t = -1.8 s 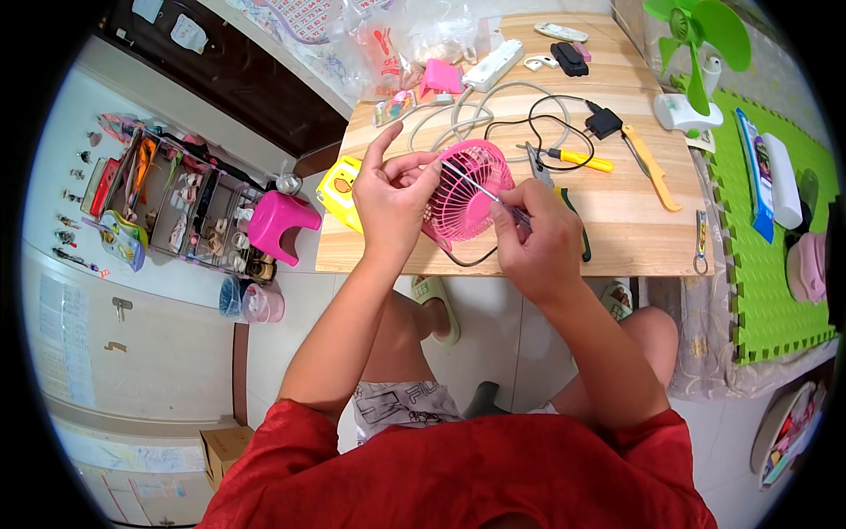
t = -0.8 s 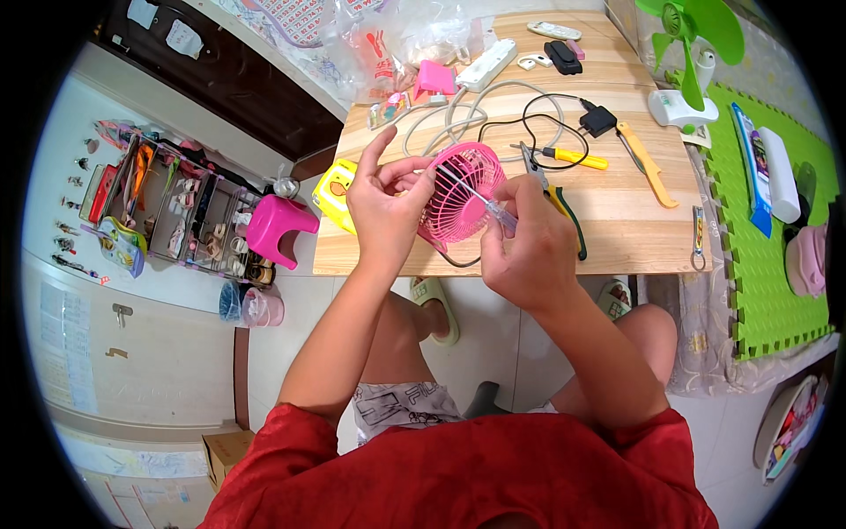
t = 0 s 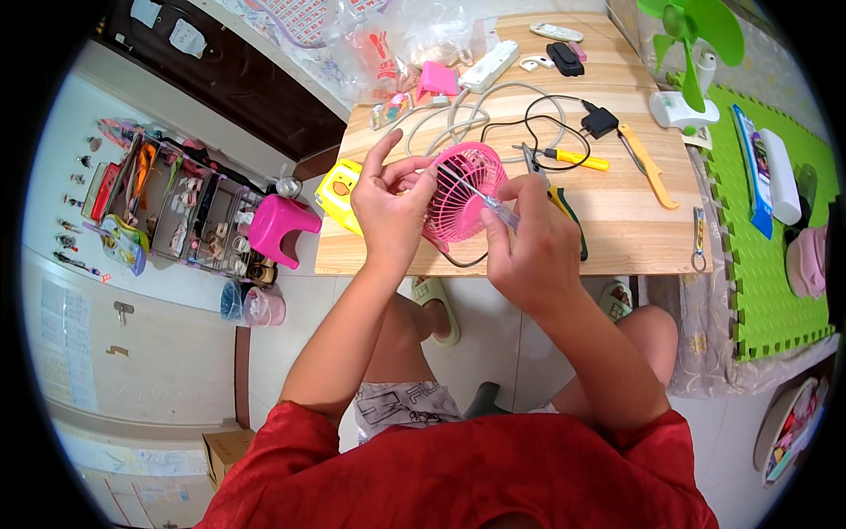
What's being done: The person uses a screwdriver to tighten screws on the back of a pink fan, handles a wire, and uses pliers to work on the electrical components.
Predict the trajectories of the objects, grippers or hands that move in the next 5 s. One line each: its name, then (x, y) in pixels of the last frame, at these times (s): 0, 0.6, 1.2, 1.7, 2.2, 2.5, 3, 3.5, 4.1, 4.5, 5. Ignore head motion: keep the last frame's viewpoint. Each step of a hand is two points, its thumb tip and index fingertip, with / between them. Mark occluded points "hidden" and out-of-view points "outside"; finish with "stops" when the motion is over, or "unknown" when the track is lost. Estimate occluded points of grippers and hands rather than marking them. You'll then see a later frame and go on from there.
left hand: (433, 165)/(401, 131) (432, 161)/(403, 134) (431, 161)/(406, 136) (433, 163)/(407, 139) (433, 164)/(401, 140) (433, 165)/(403, 138) (434, 166)/(412, 144) (434, 167)/(428, 149) (434, 168)/(431, 160) stops
right hand: (485, 209)/(506, 194) (484, 206)/(502, 194) (481, 209)/(503, 208) (479, 209)/(498, 206) (482, 214)/(500, 208) (486, 213)/(502, 209) (488, 206)/(500, 200) (488, 205)/(499, 200) (483, 209)/(500, 216) stops

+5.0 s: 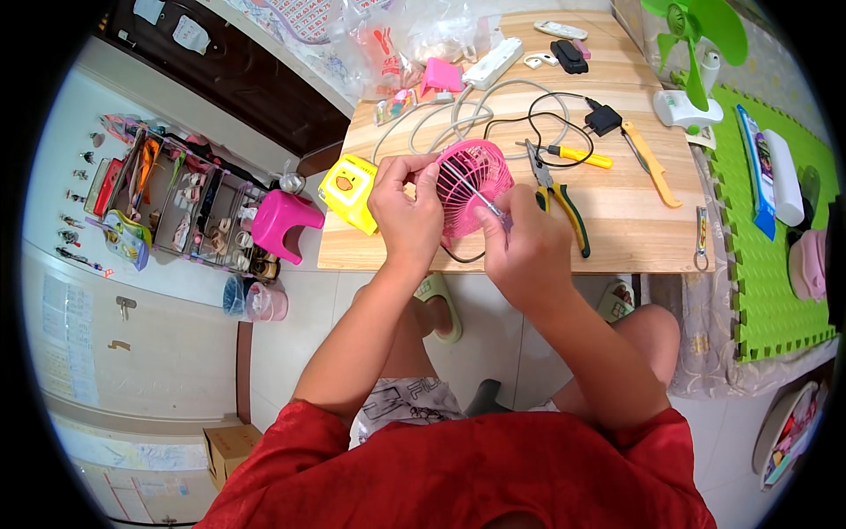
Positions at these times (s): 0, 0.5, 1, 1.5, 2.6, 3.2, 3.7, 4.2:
right hand: (481, 209)/(503, 207) (483, 205)/(498, 205) (482, 207)/(490, 212) (482, 207)/(500, 203) (486, 204)/(509, 200) (488, 199)/(509, 197) (495, 187)/(510, 195) (495, 198)/(507, 200)

